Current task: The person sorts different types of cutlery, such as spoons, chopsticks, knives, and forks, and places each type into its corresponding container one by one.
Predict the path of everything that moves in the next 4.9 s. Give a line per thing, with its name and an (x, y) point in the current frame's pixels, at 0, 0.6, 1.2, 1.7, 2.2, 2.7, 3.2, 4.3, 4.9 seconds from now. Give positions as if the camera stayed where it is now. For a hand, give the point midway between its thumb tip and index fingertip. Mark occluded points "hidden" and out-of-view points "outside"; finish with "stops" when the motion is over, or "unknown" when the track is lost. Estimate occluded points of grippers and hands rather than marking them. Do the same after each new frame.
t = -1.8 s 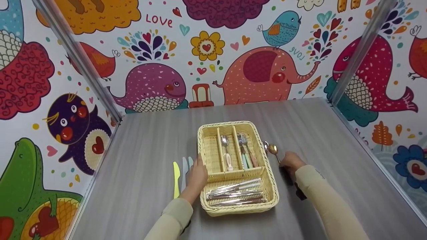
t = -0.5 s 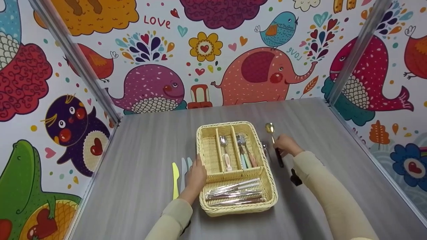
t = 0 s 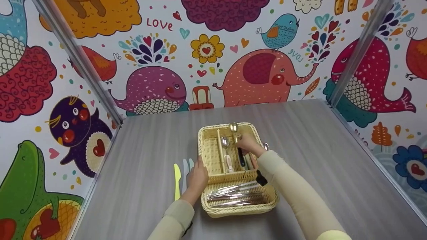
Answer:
gold spoon with black handle: (238, 144) (226, 151) (228, 153) (232, 153) stops
silver spoon: (266, 147) (266, 147) (266, 147) (266, 147) (266, 147) (266, 147) (270, 159) (257, 136) (230, 154)
right hand: (239, 148) (229, 157) (230, 160) (239, 143) (278, 160) (273, 172) (275, 173) (257, 149) (229, 161)

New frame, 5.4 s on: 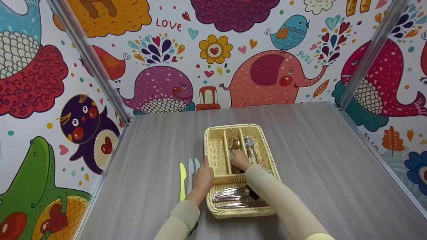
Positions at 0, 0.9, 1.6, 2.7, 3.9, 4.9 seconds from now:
yellow plastic knife: (183, 182) (183, 182) (183, 182) (183, 184) (213, 148) (222, 157)
left hand: (207, 164) (208, 164) (208, 164) (182, 189) (211, 150) (222, 169)
right hand: (232, 164) (258, 148) (269, 157) stops

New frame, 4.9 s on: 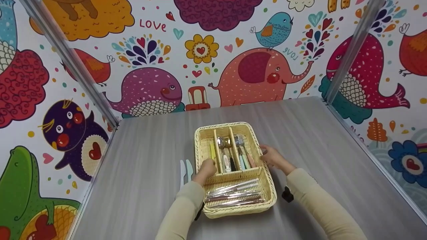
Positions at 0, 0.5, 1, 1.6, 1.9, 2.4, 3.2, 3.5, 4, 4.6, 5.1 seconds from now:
blue-gray plastic knife: (182, 175) (182, 175) (181, 180) (182, 181) (181, 179) (188, 147) (209, 153) (213, 154) (214, 157) stops
mint green plastic knife: (189, 172) (189, 172) (189, 172) (189, 172) (189, 172) (189, 172) (189, 172) (189, 172) (189, 172) (189, 172) (190, 183)
left hand: (214, 168) (203, 152) (180, 188) (183, 189) (181, 186) (191, 156) (210, 159) (211, 163) (213, 166) (185, 176) (190, 193)

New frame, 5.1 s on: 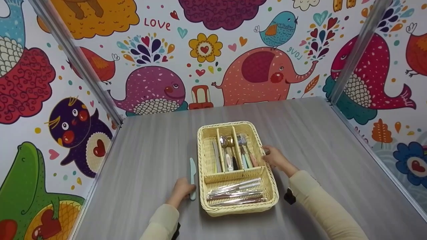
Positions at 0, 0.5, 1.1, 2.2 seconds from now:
mint green plastic knife: (193, 179) (187, 171) (199, 145) (209, 156)
left hand: (192, 191) (189, 183) (203, 153) (215, 171)

